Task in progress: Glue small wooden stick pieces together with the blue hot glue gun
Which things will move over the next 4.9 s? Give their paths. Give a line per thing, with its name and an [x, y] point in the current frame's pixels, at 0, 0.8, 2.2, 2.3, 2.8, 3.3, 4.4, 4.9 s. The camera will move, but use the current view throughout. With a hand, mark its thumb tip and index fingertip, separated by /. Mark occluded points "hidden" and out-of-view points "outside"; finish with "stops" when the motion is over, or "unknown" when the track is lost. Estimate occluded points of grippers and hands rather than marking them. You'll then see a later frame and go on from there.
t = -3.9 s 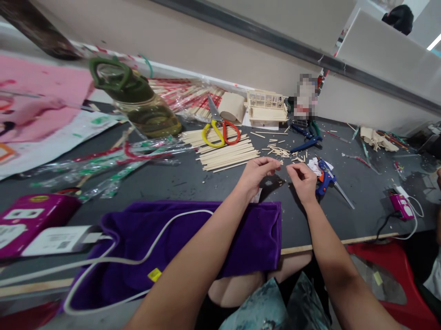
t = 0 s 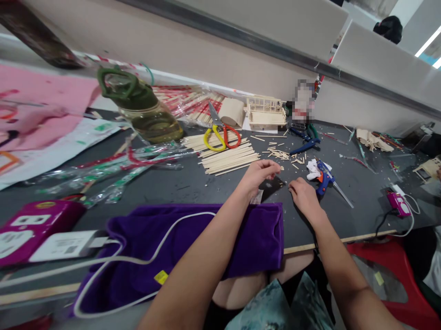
blue hot glue gun: [325, 177] [324, 175] [317, 182] [317, 182] [317, 182] [318, 183] [327, 173] [325, 175]
right hand: [291, 188]/[288, 189] [319, 182]/[321, 184] [311, 193]/[305, 192] [310, 193]/[305, 192] [311, 194]/[304, 193] [311, 195]/[306, 193] [332, 170]/[320, 183] [324, 181]/[327, 186]

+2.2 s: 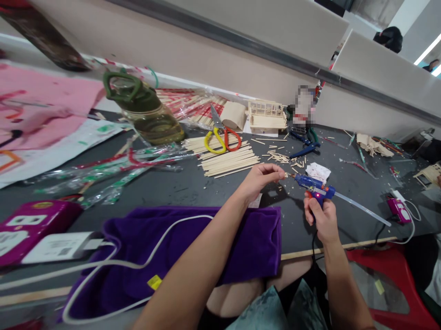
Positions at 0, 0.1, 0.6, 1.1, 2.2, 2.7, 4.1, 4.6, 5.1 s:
blue hot glue gun: [316, 187] [316, 187] [316, 187] [317, 188] [327, 177] [325, 179] stops
right hand: [310, 198]/[304, 197] [309, 198]/[304, 197] [310, 199]/[304, 198] [310, 200]/[305, 198] [332, 175]/[319, 188] [324, 185]/[327, 191] [290, 177]/[288, 178] [290, 177]/[287, 180] [295, 176]/[291, 177]

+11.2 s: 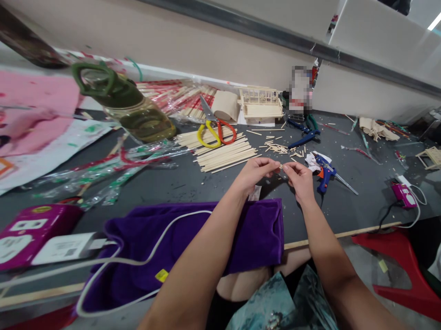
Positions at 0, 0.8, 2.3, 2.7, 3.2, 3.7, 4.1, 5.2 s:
small glued wooden stick piece: [281, 166] [282, 165] [281, 165] [281, 164] [280, 164] [281, 164] [273, 164] [261, 164]
left hand: [284, 164]/[279, 170] [283, 165]/[280, 166] [282, 168]/[278, 166] [281, 166]/[279, 167] [282, 167]/[279, 167] [277, 165]/[275, 161] [236, 142]/[234, 145] [224, 135]/[222, 136]
right hand: [284, 166]/[283, 168] [285, 166]/[283, 166] [283, 165]/[282, 169] [283, 164]/[282, 168] [282, 164]/[282, 169] [285, 164]/[284, 168] [276, 161]/[276, 167] [263, 171]/[262, 164]

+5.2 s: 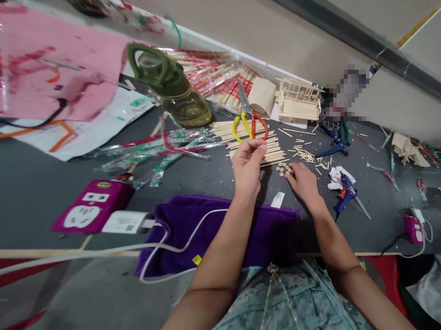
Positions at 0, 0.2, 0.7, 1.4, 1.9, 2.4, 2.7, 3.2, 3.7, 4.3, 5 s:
left hand: [267, 145]/[265, 145] [270, 146]/[268, 145] [270, 147]/[269, 144] [309, 206]/[313, 201] [285, 191]/[283, 192] [275, 173]/[277, 169] [278, 173]/[279, 169] [279, 175]/[278, 171] [275, 172]/[273, 169] [279, 163]/[279, 161] [278, 163]/[280, 162]
right hand: [287, 175]/[287, 167] [289, 174]/[288, 165] [298, 168]/[295, 162] [320, 201]/[310, 197] [337, 205]/[330, 203] [323, 205]/[316, 202] [318, 200]/[310, 197] [314, 195]/[307, 192] [316, 193]/[309, 191] [313, 185]/[307, 185] [311, 185]/[305, 184]

